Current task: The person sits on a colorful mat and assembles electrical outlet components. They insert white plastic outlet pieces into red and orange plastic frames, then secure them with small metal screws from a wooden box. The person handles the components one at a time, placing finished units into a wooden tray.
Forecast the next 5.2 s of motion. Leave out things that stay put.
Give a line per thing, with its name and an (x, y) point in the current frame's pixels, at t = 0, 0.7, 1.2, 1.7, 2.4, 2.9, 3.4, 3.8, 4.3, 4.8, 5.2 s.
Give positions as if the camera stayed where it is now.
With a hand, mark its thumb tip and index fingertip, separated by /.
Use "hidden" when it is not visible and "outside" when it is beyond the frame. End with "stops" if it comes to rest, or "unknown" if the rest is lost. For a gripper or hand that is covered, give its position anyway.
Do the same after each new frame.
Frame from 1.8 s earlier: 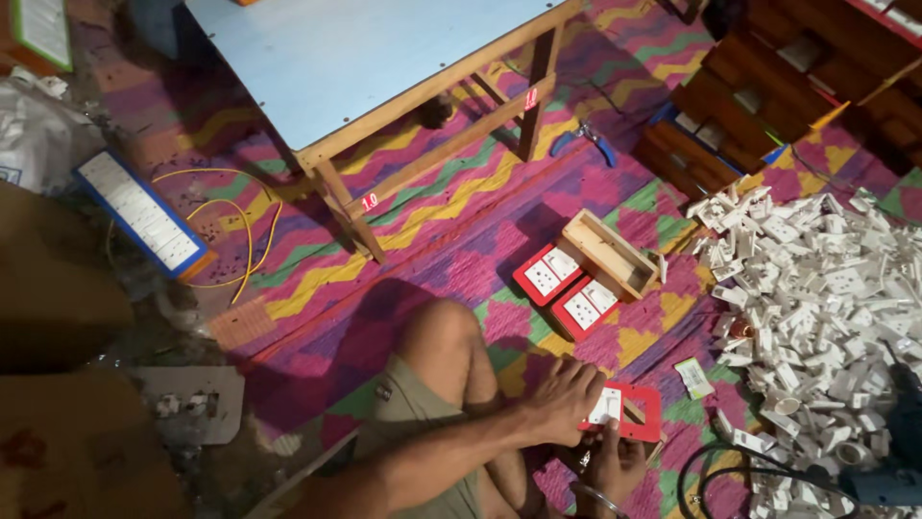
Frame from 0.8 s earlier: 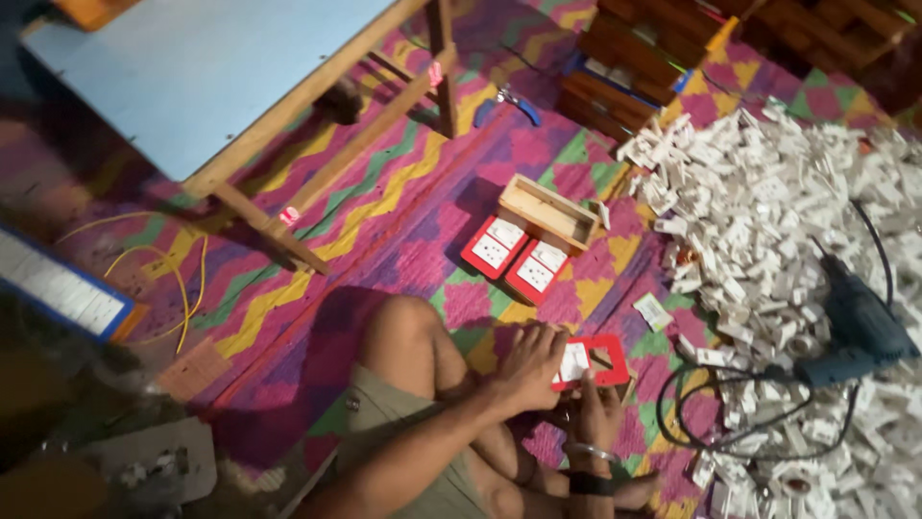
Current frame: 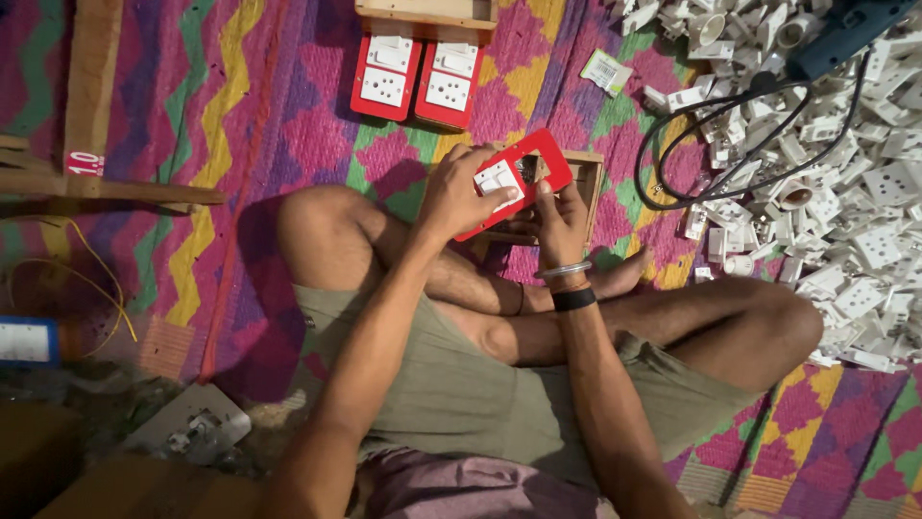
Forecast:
red faceplate with white switch and socket: (510, 183) (511, 169) (503, 176) (500, 144) (469, 122) (480, 140) (486, 145) (495, 142) (494, 140) (505, 150) (508, 153)
left hand: (512, 194)/(496, 150) (515, 181)/(496, 135) (503, 189)/(486, 140) (510, 159)/(488, 92) (470, 160)/(436, 87) (474, 176)/(459, 101) (473, 189)/(463, 114) (481, 169)/(469, 107) (480, 178)/(459, 111) (495, 184)/(473, 119) (492, 181)/(479, 122)
right hand: (544, 186)/(537, 179) (540, 170)/(539, 168) (528, 172)/(527, 171) (527, 141)/(528, 132) (489, 188)/(484, 179) (506, 178)/(509, 173) (495, 178)/(492, 171) (501, 166)/(503, 166) (499, 161)/(524, 166) (503, 160)/(511, 163) (497, 173)/(517, 171)

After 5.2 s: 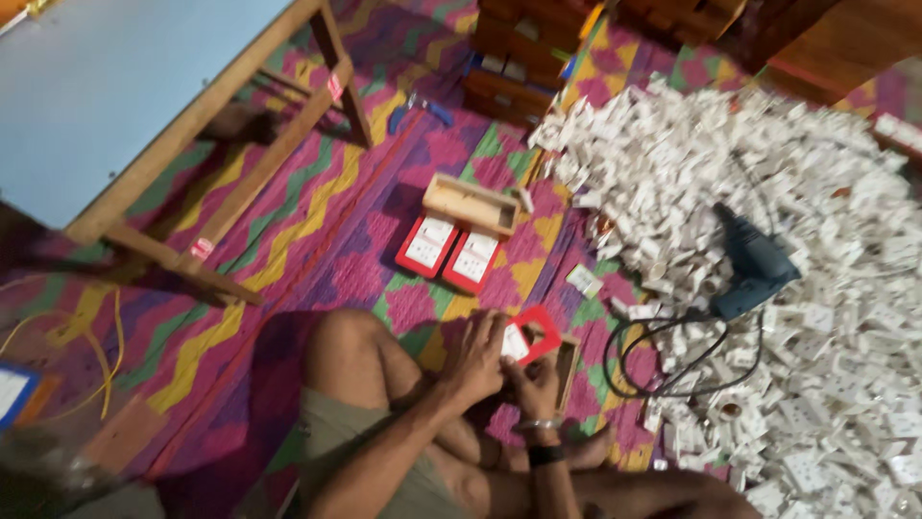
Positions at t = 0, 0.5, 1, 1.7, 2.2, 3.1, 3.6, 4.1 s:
red faceplate with white switch and socket: (519, 340) (516, 343) (506, 355) (503, 362) stops
left hand: (503, 358)/(504, 313) (505, 370)/(501, 318) (506, 367)/(500, 337) (502, 378)/(491, 348) stops
right hand: (506, 354)/(521, 356) (507, 356)/(522, 359) (522, 364)/(523, 370) stops

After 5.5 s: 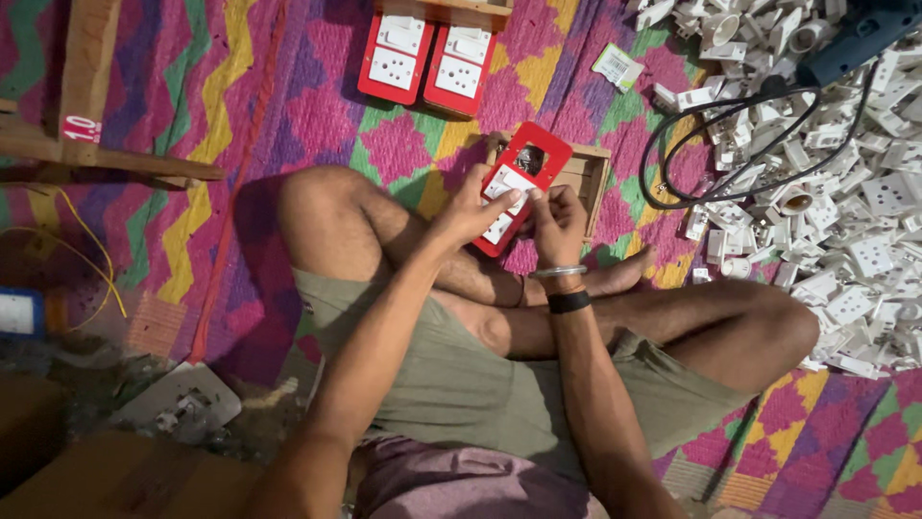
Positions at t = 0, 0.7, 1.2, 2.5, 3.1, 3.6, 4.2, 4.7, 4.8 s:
red faceplate with white switch and socket: (516, 187) (520, 188) (527, 154) (477, 113) (486, 109) (513, 111) (528, 132) (540, 137) (541, 139)
left hand: (521, 195)/(499, 175) (523, 201)/(504, 168) (526, 178)/(503, 118) (487, 167)/(455, 94) (505, 159)/(463, 90) (522, 138)/(495, 57) (515, 173)/(508, 96) (509, 172)/(517, 103) (517, 171)/(521, 105)
right hand: (537, 189)/(541, 199) (540, 190)/(543, 200) (539, 163)/(541, 168) (495, 194)/(501, 188) (508, 198)/(513, 187) unknown

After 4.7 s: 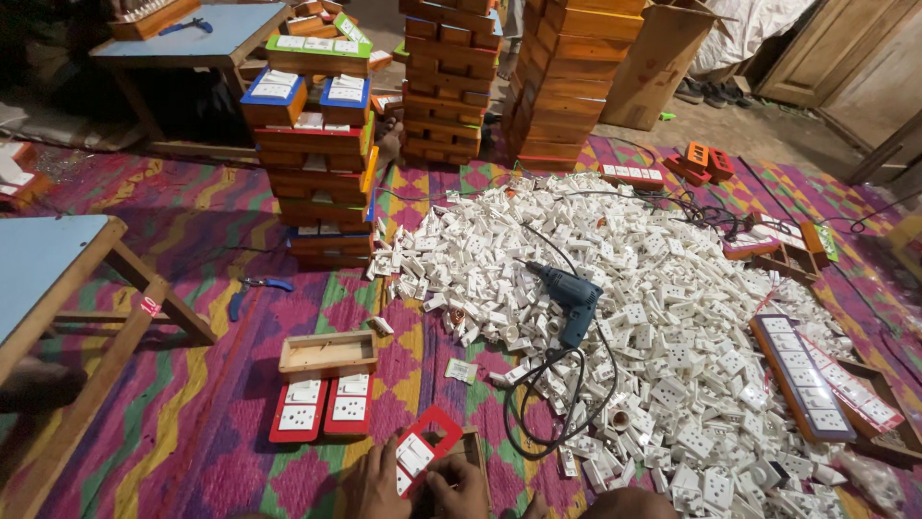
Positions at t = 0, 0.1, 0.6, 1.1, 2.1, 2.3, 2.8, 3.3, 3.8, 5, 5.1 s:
red faceplate with white switch and socket: (418, 451) (419, 453) (426, 456) (434, 458) (432, 459) (433, 458) (433, 456) (436, 458) (436, 460) (450, 482) (452, 481)
left hand: (401, 491)/(393, 431) (407, 488)/(396, 431) (419, 484)/(406, 443) (432, 484)/(413, 446) (428, 488)/(406, 450) (426, 490)/(404, 447) (428, 491)/(400, 440) (427, 494)/(402, 441) (429, 489)/(408, 443) (413, 510)/(423, 456) (416, 509)/(424, 455)
right hand: (429, 473)/(429, 466) (431, 471)/(431, 465) (440, 460)/(441, 459) (451, 452)/(450, 451) (450, 450)/(449, 450) (450, 451)/(449, 451) (451, 450)/(449, 449) (457, 452)/(456, 452) (475, 449)/(475, 446) (456, 472)/(458, 467) (454, 474)/(458, 467)

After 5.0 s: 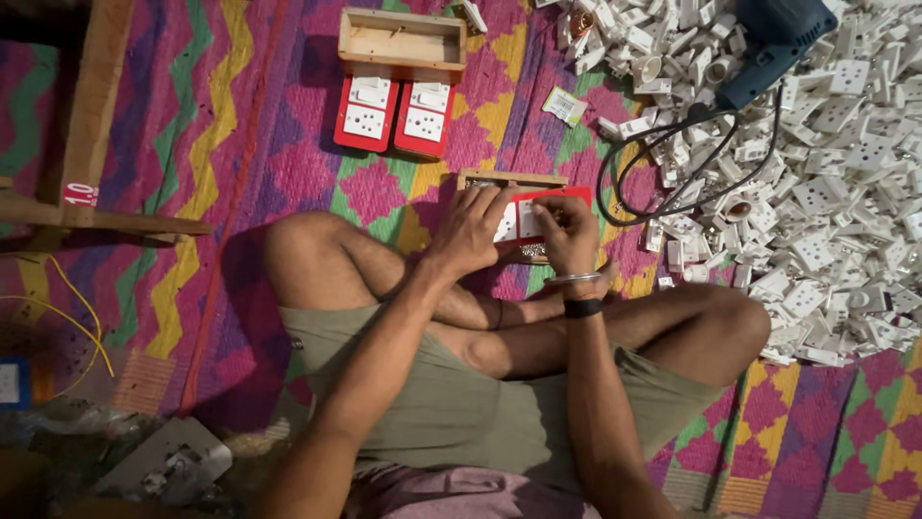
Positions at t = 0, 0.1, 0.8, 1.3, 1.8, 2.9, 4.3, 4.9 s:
red faceplate with white switch and socket: (530, 218) (531, 216) (532, 206) (525, 205) (508, 213) (535, 209) (467, 154) (476, 172)
left hand: (487, 234)/(509, 186) (489, 233)/(508, 186) (511, 227)/(508, 177) (520, 218)/(500, 183) (502, 199)/(505, 189) (535, 268)/(547, 207) (451, 153)/(468, 140) (464, 175)/(479, 165)
right hand: (537, 209)/(541, 204) (533, 210)/(539, 203) (539, 191)/(556, 193) (555, 191)/(547, 188) (540, 192)/(534, 185) (565, 185)/(557, 183) (514, 230)/(509, 223) (518, 233)/(515, 224)

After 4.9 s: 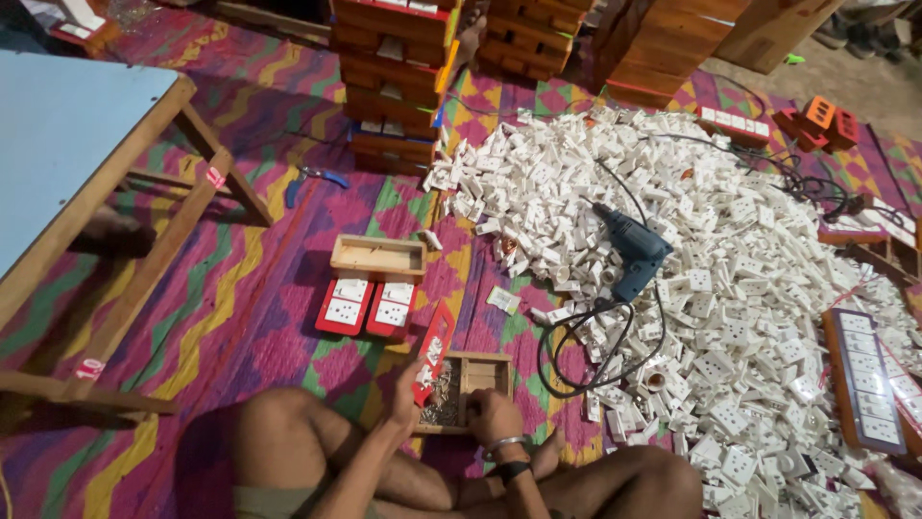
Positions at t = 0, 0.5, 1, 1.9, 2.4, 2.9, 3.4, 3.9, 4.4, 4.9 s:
red faceplate with white switch and socket: (432, 353) (437, 361) (452, 363) (465, 381) (451, 367) (429, 363) (432, 368) (443, 371) (461, 391) (468, 397)
left hand: (421, 356)/(434, 348) (425, 359)/(441, 354) (428, 363)/(450, 359) (436, 387)/(460, 386) (422, 376)/(445, 369) (430, 410)/(437, 359) (428, 420)/(418, 351) (419, 422)/(422, 353) (430, 430)/(447, 365) (437, 433)/(456, 369)
right hand: (471, 410)/(469, 402) (468, 398)/(475, 399) (478, 380)/(486, 378) (490, 379)/(486, 387) (480, 404)/(483, 400) (446, 419)/(444, 409) (449, 404)/(455, 402) (478, 396)/(483, 408) (480, 385)/(481, 380) (476, 388)/(475, 382)

